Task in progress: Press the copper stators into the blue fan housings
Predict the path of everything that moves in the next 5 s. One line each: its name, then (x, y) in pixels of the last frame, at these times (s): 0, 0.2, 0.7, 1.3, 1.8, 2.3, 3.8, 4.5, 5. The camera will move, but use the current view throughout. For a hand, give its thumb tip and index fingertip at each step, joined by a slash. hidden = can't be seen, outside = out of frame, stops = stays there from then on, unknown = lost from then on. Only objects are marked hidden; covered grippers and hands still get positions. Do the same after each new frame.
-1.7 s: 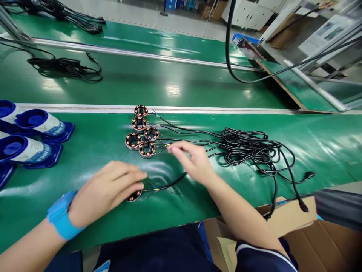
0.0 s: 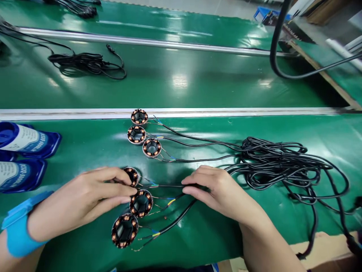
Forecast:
copper stator with cord: (152, 147) (152, 147) (147, 164) stops
copper stator with cord: (136, 134) (136, 134) (136, 134) (136, 144) (137, 151) stops
copper stator with cord: (139, 117) (139, 117) (139, 117) (139, 117) (130, 126) (129, 131) (135, 135) stops
bundle of black power cords: (274, 162) (274, 162) (274, 162) (274, 162) (274, 162) (275, 166) (265, 174) (256, 165) (256, 165)
left hand: (126, 195)/(140, 189) (138, 172)/(149, 166) (140, 160)/(149, 157) (132, 145)/(140, 136) (134, 129)/(133, 128) (140, 140)/(129, 136) (93, 136)/(92, 121) (82, 61)/(69, 43) unknown
right hand: (185, 186)/(180, 182) (181, 160)/(173, 157) (173, 147)/(167, 145) (157, 125)/(156, 121) (166, 121)/(160, 120) (281, 155)/(283, 133) (283, 192)/(273, 161) (188, 141)/(189, 123) (190, 142)/(190, 123)

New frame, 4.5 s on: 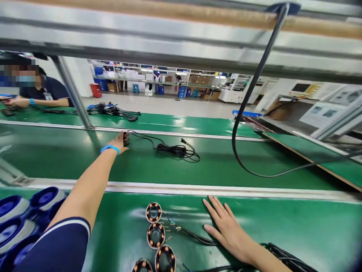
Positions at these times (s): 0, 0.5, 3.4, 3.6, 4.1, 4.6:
pair of copper stators with cords: (125, 139) hidden (86, 251) (91, 242) (94, 203) (94, 172)
right hand: (204, 226)/(202, 201) (206, 227)/(204, 202) outside unknown

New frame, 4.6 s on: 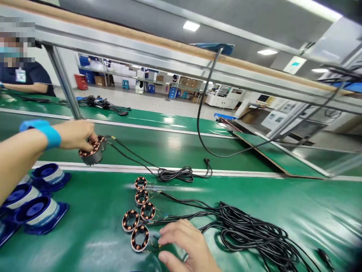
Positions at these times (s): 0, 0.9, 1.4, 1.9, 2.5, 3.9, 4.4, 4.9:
copper stator with cord: (140, 238) (140, 238) (140, 238) (140, 238) (167, 250) outside stops
copper stator with cord: (131, 221) (131, 221) (131, 221) (131, 221) (131, 221) (130, 222) (137, 242) (140, 241)
pair of copper stators with cords: (93, 150) (87, 185) stops
blue fan housing: (41, 215) (41, 215) (41, 215) (41, 215) (144, 254) outside stops
blue fan housing: (20, 200) (20, 200) (20, 200) (20, 200) (20, 200) (66, 232) (133, 251) (138, 245)
left hand: (90, 144)/(93, 144) outside/(91, 245) outside/(46, 265) (51, 230)/(54, 201) outside/(151, 230) (69, 232)/(69, 210) (145, 266)/(135, 206) (147, 258)/(144, 230)
right hand: (160, 259)/(160, 245) outside outside outside/(133, 271) outside/(166, 261) (133, 238)/(131, 224) (147, 253)/(140, 242) (165, 241)/(165, 238)

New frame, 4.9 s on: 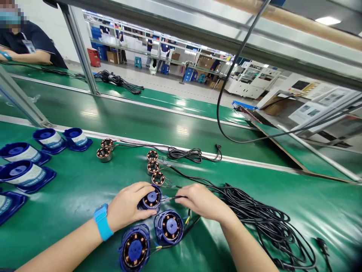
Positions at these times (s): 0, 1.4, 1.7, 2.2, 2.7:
copper stator with cord: (151, 197) (142, 208) stops
copper stator with cord: (158, 178) (165, 178) (170, 172) (168, 179) (167, 182)
blue fan housing: (149, 199) (141, 212) stops
blue fan housing: (78, 139) (100, 181) (153, 183) (163, 184) (163, 185)
left hand: (156, 210)/(154, 190) (103, 183)/(100, 166) (158, 194)/(157, 157) (166, 199)/(168, 160) (136, 152)/(136, 139)
right hand: (172, 201)/(172, 199) (167, 187)/(162, 184) (172, 182)/(167, 175) (172, 189)/(168, 181) (164, 193)/(165, 178)

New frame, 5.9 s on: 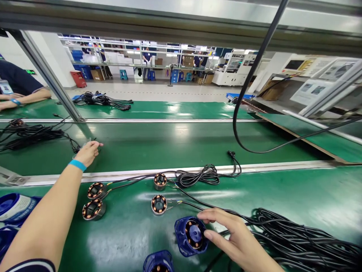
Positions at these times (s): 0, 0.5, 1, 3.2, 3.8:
copper stator with cord: (195, 233) (195, 233) (196, 234) (199, 264) (199, 264)
copper stator with cord: (158, 204) (158, 204) (158, 204) (159, 206) (175, 203)
blue fan housing: (191, 236) (192, 234) (192, 235) (196, 267) (196, 267)
blue fan housing: outside outside outside outside (119, 242)
clear plastic scrap: (96, 144) (102, 146) (98, 143) (117, 169) (117, 169)
left hand: (103, 144)/(102, 144) (99, 147)/(95, 147) (94, 141)/(96, 144) (15, 224)/(2, 226) (124, 249)/(117, 252)
right hand: (206, 231)/(197, 217) (206, 231)/(197, 217) (205, 230)/(196, 215) (169, 219)/(162, 211) (184, 218)/(176, 211)

